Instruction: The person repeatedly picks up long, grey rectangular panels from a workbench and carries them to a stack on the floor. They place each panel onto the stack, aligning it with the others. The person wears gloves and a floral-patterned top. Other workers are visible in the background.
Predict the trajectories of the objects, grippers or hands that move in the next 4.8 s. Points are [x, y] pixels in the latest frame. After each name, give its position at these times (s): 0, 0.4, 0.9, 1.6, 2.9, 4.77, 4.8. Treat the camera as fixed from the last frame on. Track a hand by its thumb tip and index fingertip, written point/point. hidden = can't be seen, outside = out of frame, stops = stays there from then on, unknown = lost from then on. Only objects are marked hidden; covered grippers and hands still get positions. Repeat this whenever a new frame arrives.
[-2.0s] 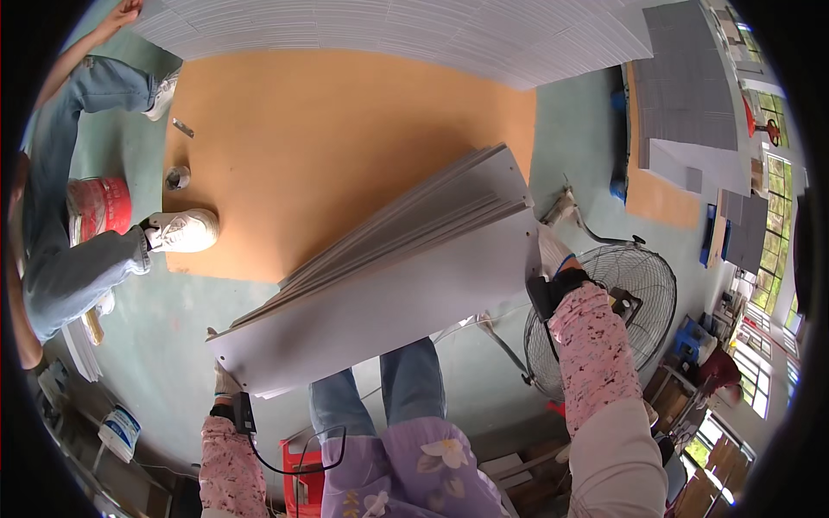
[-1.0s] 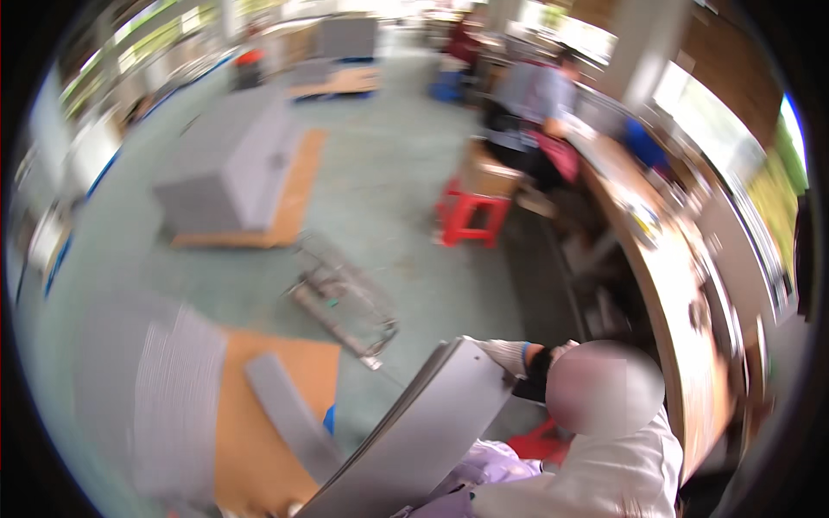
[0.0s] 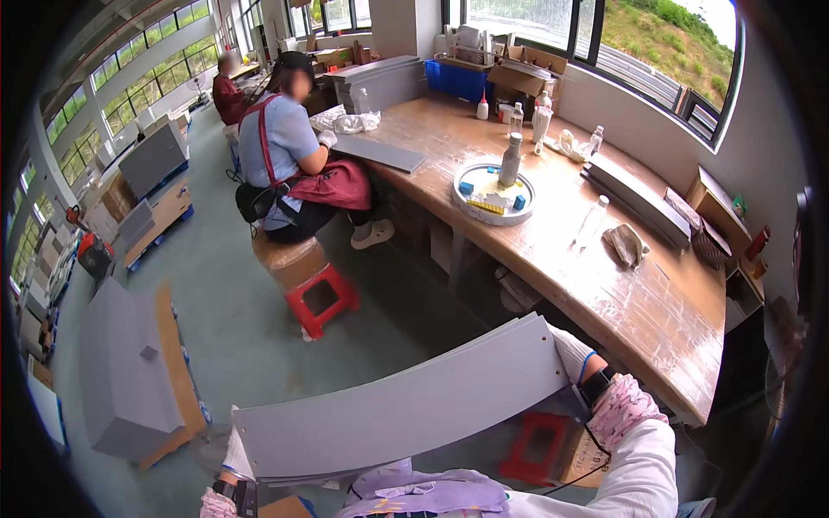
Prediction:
stack of plain grey panels: [408, 412] [384, 235] [427, 130] [457, 115] stops
left hand: [230, 405]/[267, 414] [236, 256]/[259, 263] [315, 141]/[323, 144] [392, 97]/[403, 103] [408, 95]/[395, 103] [270, 292]/[275, 297] [257, 301]/[259, 305]
right hand: [544, 316]/[527, 335] [514, 176]/[507, 191] [528, 109]/[523, 117] [548, 123]/[542, 130] [518, 148]/[509, 156] [362, 217]/[357, 227] [347, 219]/[343, 230]

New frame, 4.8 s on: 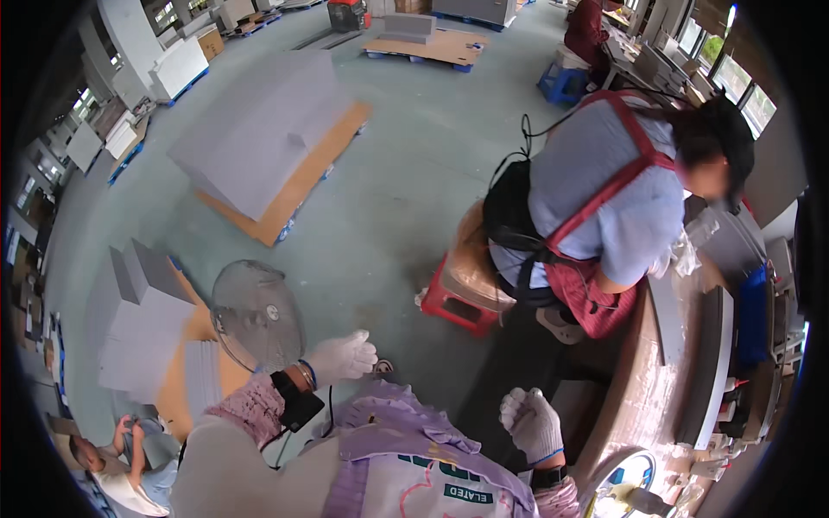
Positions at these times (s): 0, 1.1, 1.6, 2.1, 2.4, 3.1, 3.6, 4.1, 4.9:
stack of grooved grey panels: [741, 236] [741, 236] [741, 236] [741, 236] [741, 236] [741, 236] [741, 236] [736, 227] [721, 201]
left hand: [365, 336]/[357, 351] [317, 103]/[326, 109] [428, 35]/[432, 43] [518, 44]/[521, 52] [565, 58]/[564, 66] [689, 134]/[681, 151] [728, 186]/[714, 207] [727, 196]/[718, 212] [706, 159]/[703, 182]
right hand: [538, 390]/[519, 394] [432, 111]/[417, 116] [508, 87]/[498, 86] [584, 88]/[576, 86] [623, 111]/[616, 109] [705, 205]/[703, 211] [735, 218]/[724, 226] [728, 207]/[718, 221] [708, 181]/[704, 188]

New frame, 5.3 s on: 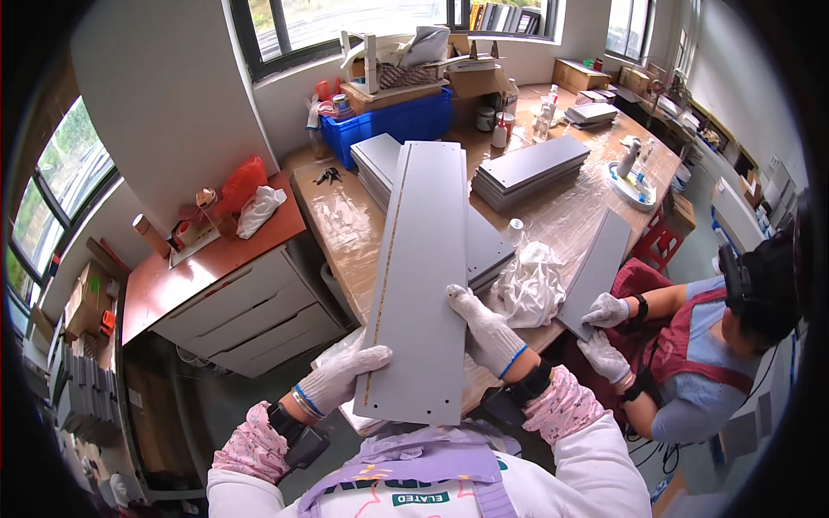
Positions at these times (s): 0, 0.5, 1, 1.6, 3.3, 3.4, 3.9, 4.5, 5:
stack of grooved grey panels: [421, 272] [358, 278] [349, 268] [370, 252] [429, 495] [434, 504] outside outside hidden
left hand: [384, 349]/[394, 331] [236, 347]/[285, 338] [228, 327]/[255, 321] [219, 329]/[251, 323] [322, 357]/[335, 359] [334, 364]/[346, 366] outside outside unknown
right hand: [453, 287]/[447, 287] [371, 300]/[390, 305] [406, 268]/[401, 276] [469, 155]/[470, 190] outside outside unknown

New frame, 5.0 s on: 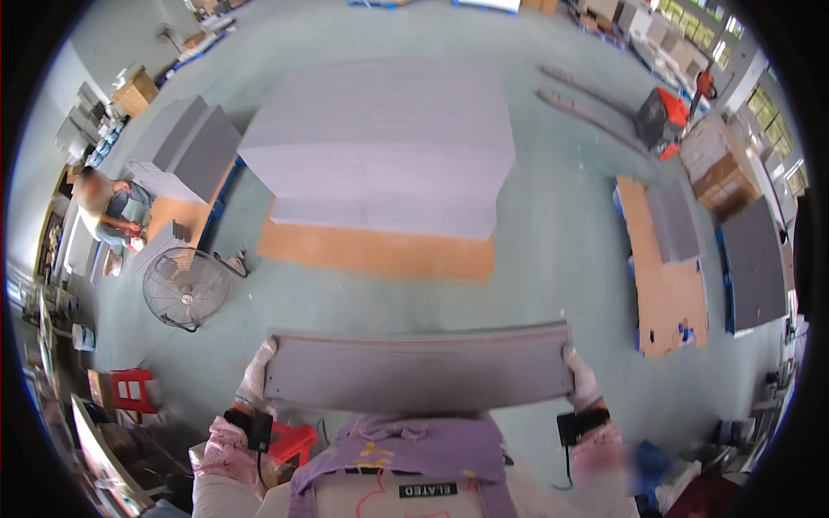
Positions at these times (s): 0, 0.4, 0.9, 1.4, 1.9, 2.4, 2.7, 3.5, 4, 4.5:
stack of grooved grey panels: [420, 370] [415, 289] [422, 240] [428, 239] [427, 241] [426, 250] [427, 245] [427, 242] [426, 233] [427, 218]
left hand: [269, 342]/[289, 344] [289, 250]/[301, 259] [341, 196]/[346, 205] [353, 195]/[358, 205] [350, 199]/[354, 208] [328, 220]/[347, 237] [353, 220]/[363, 222] [347, 200]/[347, 212] [354, 200]/[353, 208] [371, 192]/[370, 206]
right hand: [569, 352]/[553, 351] [538, 258]/[527, 268] [512, 219]/[510, 225] [508, 212]/[505, 224] [513, 214]/[509, 219] [518, 243]/[498, 254] [511, 236]/[499, 237] [516, 218]/[515, 225] stops

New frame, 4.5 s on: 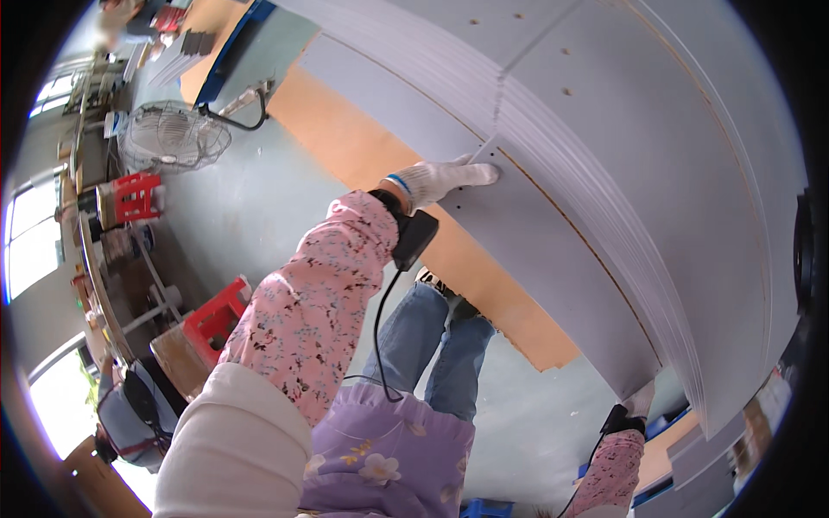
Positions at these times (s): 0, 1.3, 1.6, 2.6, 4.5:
stack of grooved grey panels: [557, 265] [550, 260] [550, 263] [557, 249] hidden
left hand: [490, 173]/[475, 172] [412, 171]/[456, 180] [414, 171]/[454, 176] [448, 244]/[460, 262] [294, 499]/[303, 497]
right hand: [634, 368]/[637, 361] [599, 366]/[606, 365] [618, 368]/[617, 351] [597, 358]/[580, 352] [473, 373]/[478, 388]

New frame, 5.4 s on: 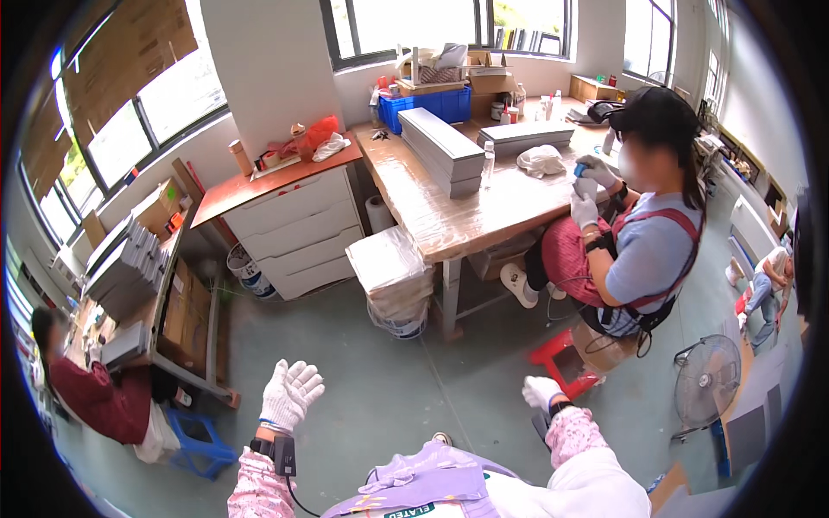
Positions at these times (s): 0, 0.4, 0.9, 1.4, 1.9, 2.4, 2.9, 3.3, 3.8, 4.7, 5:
stack of grooved grey panels: [439, 133] [439, 133] [439, 133] [439, 133] [435, 141] [423, 162] [392, 169] [381, 169] [395, 177] [368, 184] [328, 213]
left hand: [279, 361]/[302, 365] [289, 276]/[309, 284] [384, 201]/[397, 219] [433, 156]/[434, 181] [432, 158]/[438, 168] [404, 186]/[408, 196] [326, 200]/[349, 208] [328, 203]/[336, 209] [325, 217]/[334, 228] [295, 235]/[310, 244] [262, 248]/[273, 258]
right hand: [525, 381]/[529, 390] [482, 269]/[479, 271] [503, 216]/[494, 220] [484, 167]/[486, 173] [465, 171]/[465, 178] [439, 177]/[446, 191] [412, 174]/[412, 184] [414, 172]/[418, 181] [448, 136]/[462, 144] [434, 130]/[436, 145] [425, 167]/[426, 184]

